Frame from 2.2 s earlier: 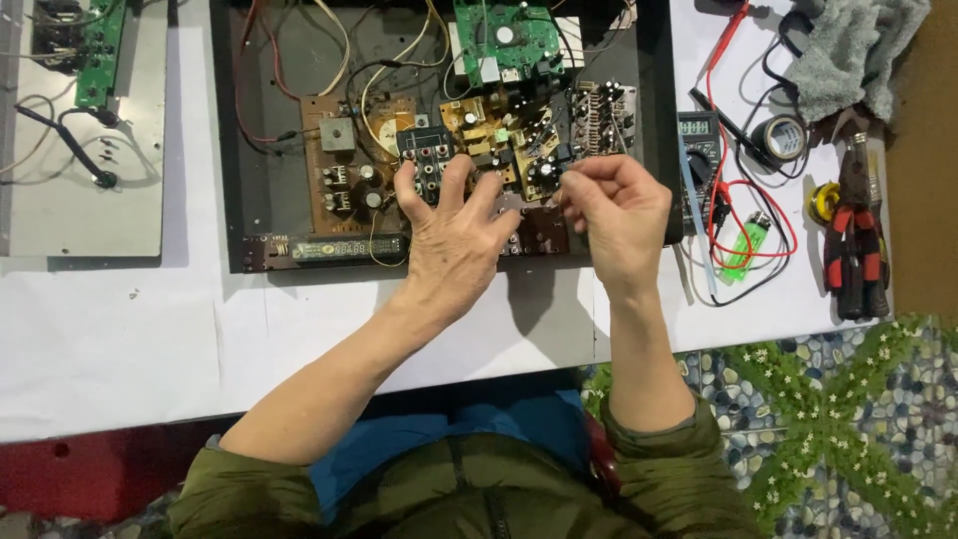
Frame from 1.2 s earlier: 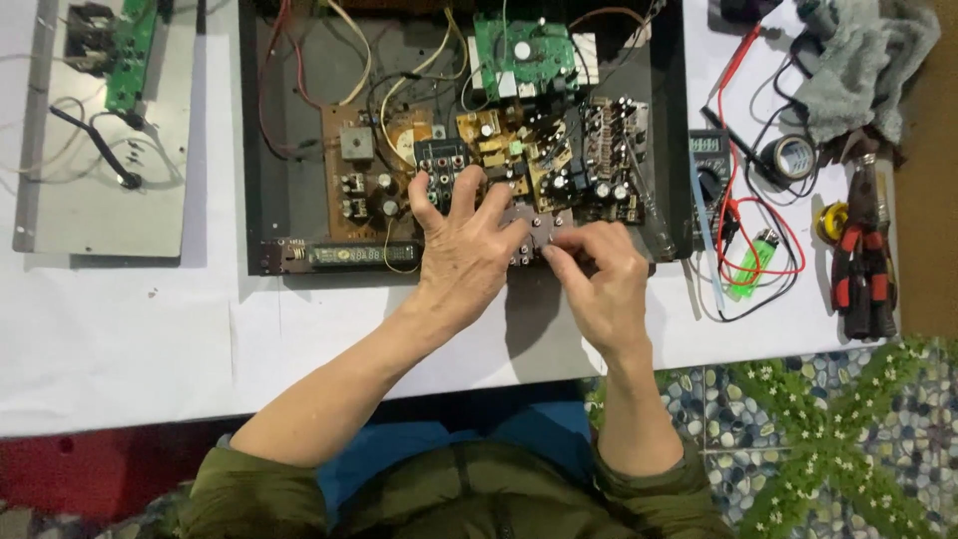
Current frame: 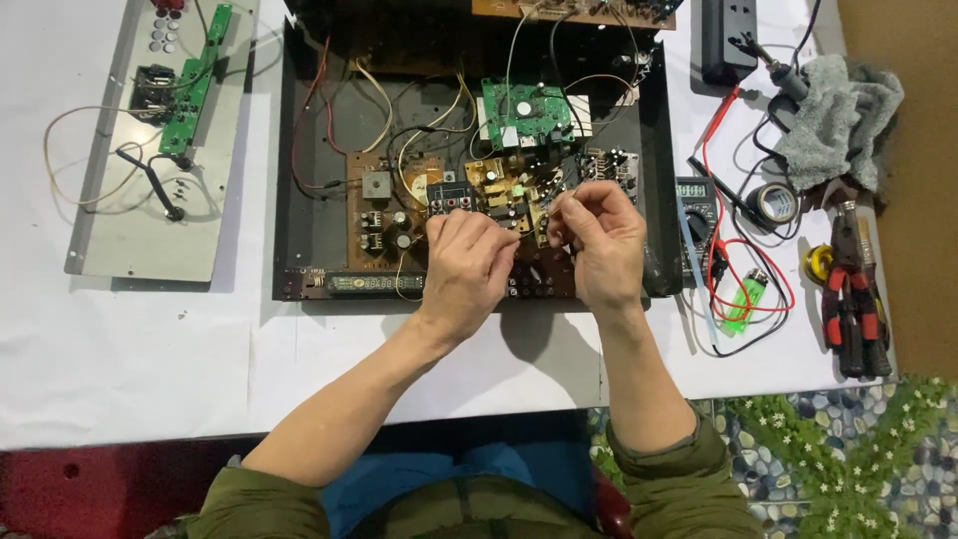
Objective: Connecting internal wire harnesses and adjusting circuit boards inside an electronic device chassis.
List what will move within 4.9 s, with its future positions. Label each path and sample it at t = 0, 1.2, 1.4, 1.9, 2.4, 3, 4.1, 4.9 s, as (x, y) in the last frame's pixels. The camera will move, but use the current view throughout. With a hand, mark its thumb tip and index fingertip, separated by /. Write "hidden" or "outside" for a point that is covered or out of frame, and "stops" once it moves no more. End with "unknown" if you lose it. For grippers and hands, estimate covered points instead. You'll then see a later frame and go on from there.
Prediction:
right hand: (565, 198)/(570, 200) (561, 201)/(565, 201) (556, 205)/(560, 203) (559, 205)/(564, 204) (555, 206)/(560, 203) (564, 201)/(566, 203) (575, 199)/(578, 201) (592, 190)/(595, 194)

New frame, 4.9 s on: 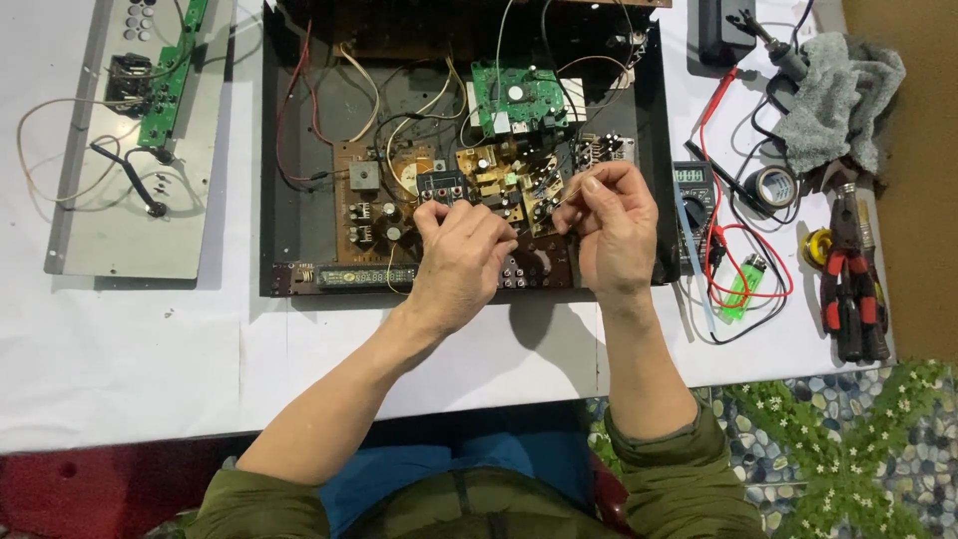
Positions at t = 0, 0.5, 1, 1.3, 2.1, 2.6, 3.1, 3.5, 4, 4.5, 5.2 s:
right hand: (587, 176)/(589, 180) (594, 174)/(594, 180) (582, 177)/(579, 181) (567, 185)/(573, 186) (560, 189)/(561, 192) (566, 185)/(569, 190) (563, 187)/(567, 193) (555, 193)/(558, 201) (576, 179)/(578, 186) (585, 177)/(587, 183) (597, 172)/(600, 180)

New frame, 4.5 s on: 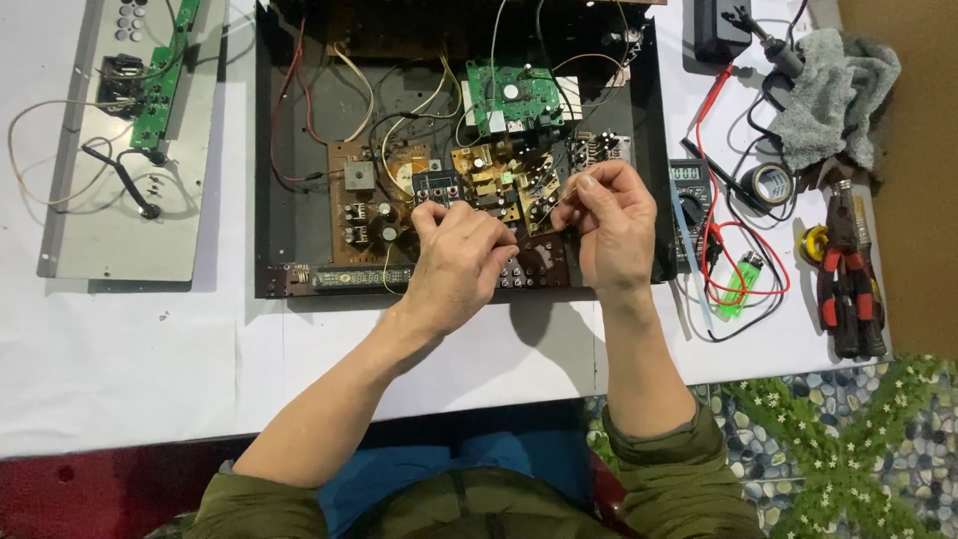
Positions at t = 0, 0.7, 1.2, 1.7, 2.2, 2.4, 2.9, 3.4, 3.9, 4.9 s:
short thin wire: (539, 235) (544, 222) (537, 221) (534, 223) (537, 229) (528, 225) (527, 222) (524, 221) (524, 218) (514, 211)
left hand: (516, 247)/(510, 246) (516, 249)/(513, 247) (515, 246)/(510, 243) (511, 246)/(506, 244) (513, 246)/(508, 245) (513, 243)/(507, 242) (509, 241)/(502, 240) (506, 244)/(501, 242) (505, 240)/(500, 237) (491, 230)/(487, 231)
right hand: (582, 175)/(584, 182) (594, 170)/(597, 178) (576, 176)/(583, 181) (582, 173)/(583, 178) (586, 171)/(582, 180) (566, 182)/(566, 187) (561, 186)/(562, 193) (563, 183)/(558, 192) (556, 191)/(555, 201) (549, 193)/(538, 185)

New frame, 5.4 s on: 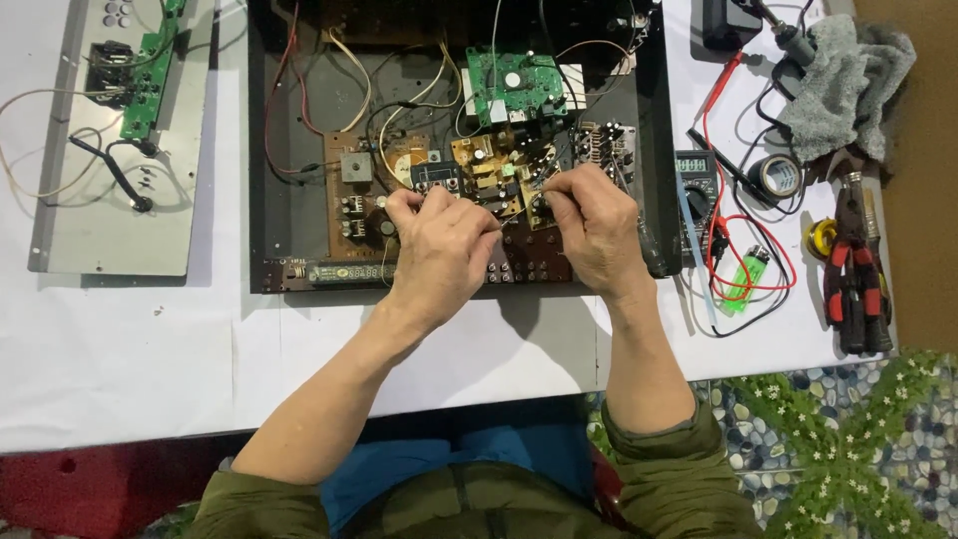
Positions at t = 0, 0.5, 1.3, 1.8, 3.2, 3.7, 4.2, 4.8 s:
translucent hot glue stick: (693, 243) (693, 243) (693, 243) (693, 243) (693, 243) (693, 243) (693, 243) (711, 233)
left hand: (497, 232)/(492, 231) (497, 227)/(505, 217) (497, 218)/(508, 208) (493, 212)/(502, 206) (489, 227)/(498, 224) (488, 232)/(505, 226) (508, 221)/(503, 219) (503, 220)/(504, 219)
right hand: (551, 186)/(543, 190) (549, 181)/(544, 178) (542, 189)/(534, 178) (536, 192)/(534, 192) (584, 158)/(576, 158) (643, 186)/(637, 180) (884, 293)/(876, 281) (709, 275)/(712, 268)

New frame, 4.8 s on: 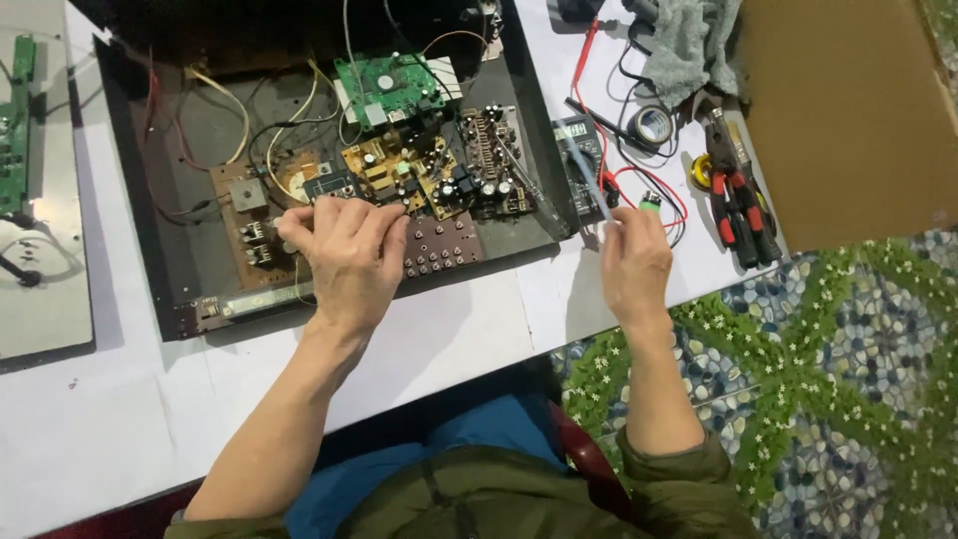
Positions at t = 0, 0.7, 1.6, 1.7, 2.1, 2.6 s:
translucent hot glue stick: (593, 187) (795, 98) (653, 140) (701, 107) (491, 176) (567, 169)
green lighter: (648, 208) (648, 208) (660, 233) (680, 202) (450, 252) (414, 253)
left hand: (401, 215)/(401, 214) (398, 212)/(398, 211) (393, 212)/(393, 211) (397, 213)/(394, 209) (460, 286)/(451, 221) (444, 260)/(447, 248)
right hand: (611, 227)/(611, 219) (769, 180)/(763, 167) (673, 200)/(686, 187) (695, 183)/(708, 168) (465, 242)/(464, 217) (548, 209)/(527, 214)

